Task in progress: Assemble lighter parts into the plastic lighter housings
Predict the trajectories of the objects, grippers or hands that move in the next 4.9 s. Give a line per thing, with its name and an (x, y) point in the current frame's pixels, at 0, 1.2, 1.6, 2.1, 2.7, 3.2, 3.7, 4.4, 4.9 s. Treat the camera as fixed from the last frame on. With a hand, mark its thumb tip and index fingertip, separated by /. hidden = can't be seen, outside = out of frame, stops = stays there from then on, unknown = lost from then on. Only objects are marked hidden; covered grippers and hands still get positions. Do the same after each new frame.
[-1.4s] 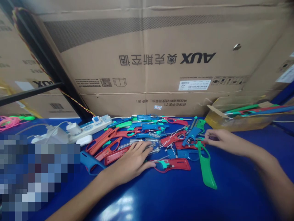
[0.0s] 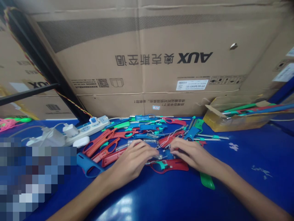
metal lighter nozzle tube: hidden (146, 157) (146, 157) (150, 156) (150, 157) (149, 160) (149, 159) (150, 163) (151, 163)
left hand: (150, 158)/(161, 157) (156, 164)/(150, 158) (156, 165)/(150, 159) (152, 160)/(158, 153) (155, 163)/(159, 155) (155, 164)/(155, 159) (155, 165)/(155, 160) (156, 167)/(157, 165) (156, 168)/(157, 165)
right hand: (175, 153)/(171, 155) (175, 159)/(167, 157) (175, 156)/(168, 158) (175, 156)/(169, 157) (174, 157)/(168, 158) stops

